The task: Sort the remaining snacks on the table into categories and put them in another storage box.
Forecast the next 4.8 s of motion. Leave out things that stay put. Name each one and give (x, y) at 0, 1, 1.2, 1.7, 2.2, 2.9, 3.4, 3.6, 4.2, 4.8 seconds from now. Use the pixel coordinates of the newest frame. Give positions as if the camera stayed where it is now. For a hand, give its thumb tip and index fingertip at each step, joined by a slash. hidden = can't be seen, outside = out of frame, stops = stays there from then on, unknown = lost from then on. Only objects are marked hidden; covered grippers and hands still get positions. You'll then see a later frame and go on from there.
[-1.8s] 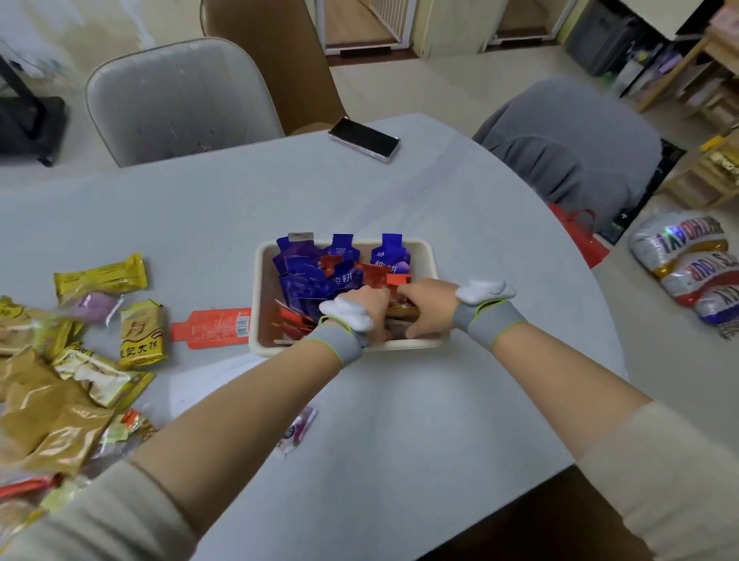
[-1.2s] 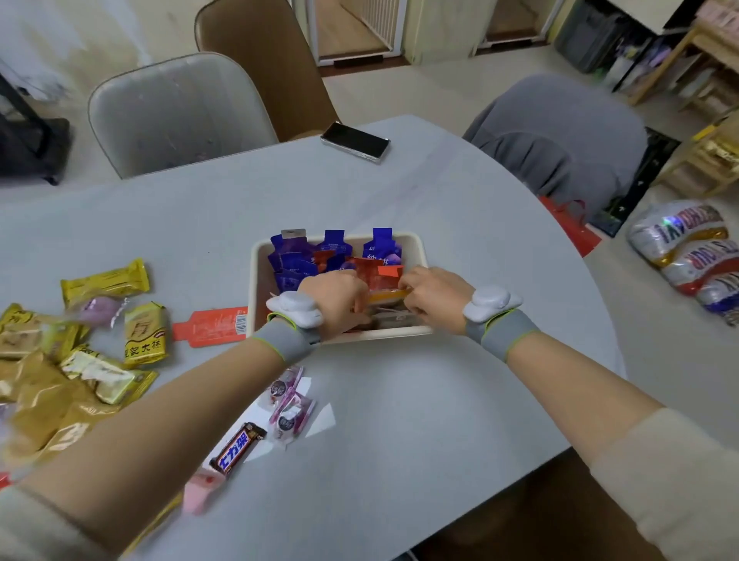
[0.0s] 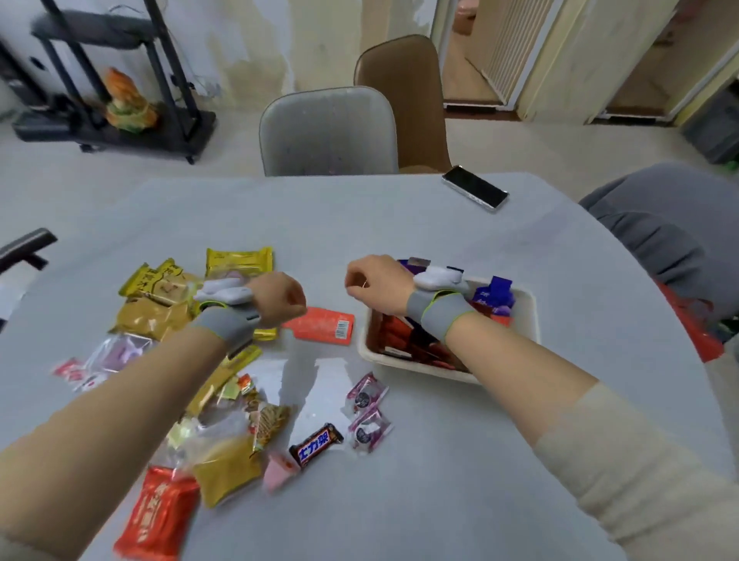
red bottle-shaped pouch: (320, 326) (305, 283) (357, 265) (529, 282) (502, 322) (478, 322) (494, 324) (487, 319) (486, 323) (497, 322)
left hand: (304, 306)/(305, 307) (303, 314)/(288, 296) (354, 292)/(352, 288) (500, 309)/(494, 292) (494, 302)/(483, 306) (476, 296)/(486, 302) (480, 307)/(491, 311) (472, 310)/(488, 297) (471, 300)/(474, 307) (482, 306)/(475, 310)
right hand: (353, 284)/(350, 286) (292, 290)/(299, 288) (346, 267)/(347, 266) (546, 286)/(544, 285) (532, 316)/(512, 314) (481, 329)/(475, 316) (510, 321)/(511, 326) (512, 314)/(500, 316) (512, 311)/(502, 313) (515, 313)/(513, 318)

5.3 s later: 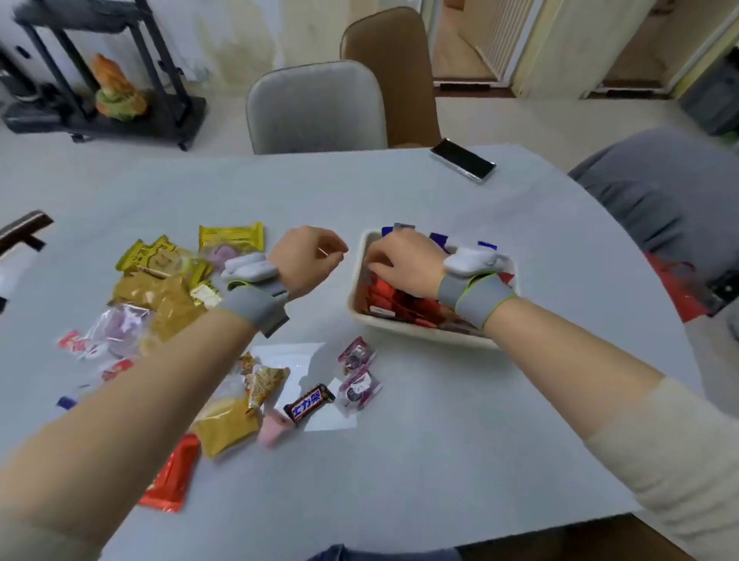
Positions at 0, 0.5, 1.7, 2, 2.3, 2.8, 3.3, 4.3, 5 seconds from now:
Snickers chocolate bar: (308, 403) (305, 406) (323, 389) (269, 347) (273, 359) (308, 338) (453, 314) (466, 281) (459, 284)
pair of purple candy packets: (358, 372) (345, 373) (356, 373) (339, 367) (325, 332) (344, 341) (517, 297) (458, 326) (455, 332)
clear snack packets with orange edge: (471, 307) (471, 307) (471, 307) (471, 307) (471, 307) (471, 307) (471, 307) (482, 271) (479, 270)
left hand: (336, 256)/(344, 254) (304, 392)/(301, 373) (317, 399)/(309, 387) (282, 354)/(283, 354) (303, 331)/(301, 342) (340, 359)/(330, 357) (461, 325)/(467, 313) (472, 293)/(464, 285) (468, 299)/(462, 284)
right hand: (374, 259)/(367, 262) (347, 407)/(336, 389) (360, 375)/(361, 367) (325, 359)/(331, 360) (319, 303)/(319, 302) (338, 339)/(343, 330) (507, 307)/(513, 299) (472, 320)/(466, 323) (461, 328)/(460, 335)

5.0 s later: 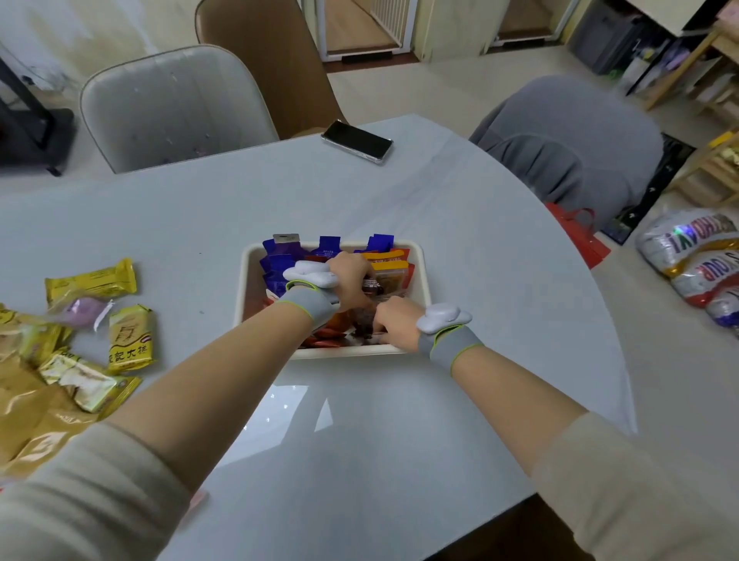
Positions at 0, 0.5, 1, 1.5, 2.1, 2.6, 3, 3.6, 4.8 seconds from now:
Snickers chocolate bar: (369, 285) (223, 288) (73, 477) (53, 483) (24, 506) (18, 471) (170, 356) (386, 308) (394, 337)
pink jelly cup: (196, 502) (196, 502) (194, 496) (220, 446) hidden hidden hidden (479, 322) hidden
orange cone-shaped snack packet: (164, 448) (164, 448) (164, 448) (164, 448) (153, 449) (169, 426) (278, 332) (459, 298) (427, 309)
left hand: (379, 301)/(373, 284) (242, 299)/(241, 300) (83, 484)/(84, 467) (62, 487)/(65, 474) (29, 506)/(32, 491) (40, 447)/(53, 461) (161, 333)/(182, 345) (391, 320)/(394, 304) (386, 321)/(379, 306)
right hand: (380, 331)/(382, 339) (277, 281)/(276, 295) (176, 513)/(157, 495) (185, 472)/(170, 443) (112, 464)/(130, 453) (140, 435)/(154, 426) (253, 336)/(271, 327) (465, 292)/(462, 286) (432, 294)/(437, 291)

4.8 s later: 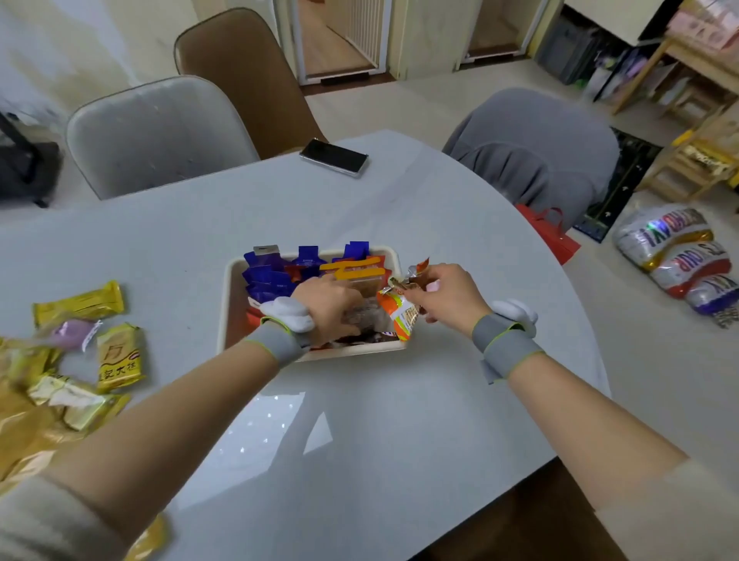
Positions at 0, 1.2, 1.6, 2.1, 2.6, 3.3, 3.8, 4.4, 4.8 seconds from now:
white storage box of snacks: (314, 303) (314, 303) (314, 303) (314, 303) (314, 303) (314, 303) (314, 308) (301, 314) (139, 344)
pink jelly cup: hidden (394, 335) (396, 339) (411, 328) (419, 311) (417, 300) (418, 306) (409, 319) (291, 300)
orange cone-shaped snack packet: (401, 307) (358, 321) (364, 319) (376, 325) (383, 330) (336, 335) stops
left hand: (362, 321)/(356, 308) (351, 320)/(342, 319) (358, 329)/(351, 317) (369, 327)/(360, 322) (354, 331)/(373, 328) (288, 254)/(295, 262) (209, 329)/(228, 334) (215, 328)/(226, 341) outside/(20, 437)
right hand: (403, 292)/(406, 288) (358, 326)/(370, 325) (353, 328)/(367, 329) (372, 311)/(381, 322) (394, 319)/(396, 306) (405, 284)/(407, 291) (392, 301)/(405, 301) (382, 312)/(386, 309) (247, 307)/(257, 303)

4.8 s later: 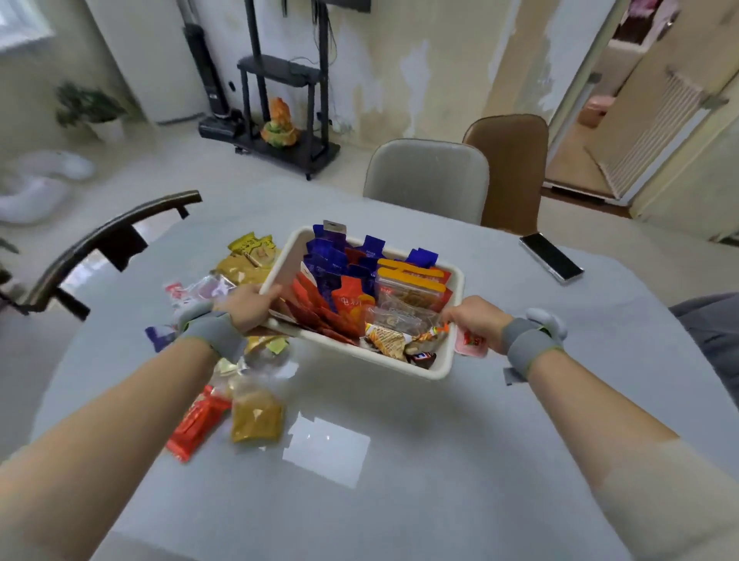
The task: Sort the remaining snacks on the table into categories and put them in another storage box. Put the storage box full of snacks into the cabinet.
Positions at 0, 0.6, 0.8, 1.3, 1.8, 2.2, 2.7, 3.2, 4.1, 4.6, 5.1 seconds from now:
white storage box of snacks: (364, 301) outside outside hidden hidden hidden hidden outside hidden hidden hidden
pink jelly cup: (470, 341) outside outside outside outside outside outside outside hidden hidden hidden
left hand: (273, 286)/(276, 309) outside outside unknown
right hand: (435, 324)/(443, 326) outside/(9, 403) outside outside outside outside outside outside unknown

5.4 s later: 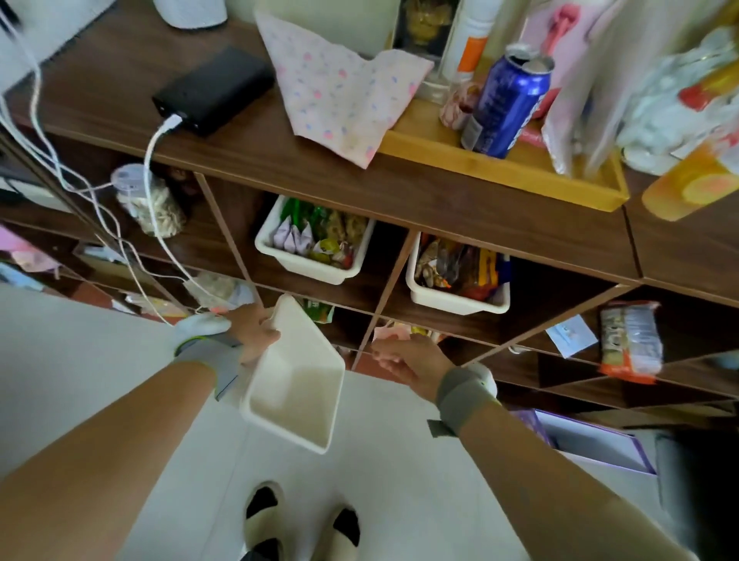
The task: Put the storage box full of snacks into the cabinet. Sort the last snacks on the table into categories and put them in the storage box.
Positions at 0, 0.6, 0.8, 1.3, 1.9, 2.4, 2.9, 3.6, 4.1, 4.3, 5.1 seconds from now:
white plastic storage box: (294, 375) (243, 381) (247, 380) (217, 373) outside hidden hidden hidden hidden hidden hidden
pink jelly cup: (389, 337) (352, 294) (341, 281) (313, 250) hidden hidden hidden hidden hidden hidden hidden
left hand: (278, 327)/(265, 328) (232, 331)/(217, 329) (231, 329)/(218, 328) (123, 331)/(117, 327) unknown
right hand: (374, 348)/(375, 344) (321, 243)/(324, 244) (317, 248)/(319, 247) (267, 317)/(261, 312) outside unknown

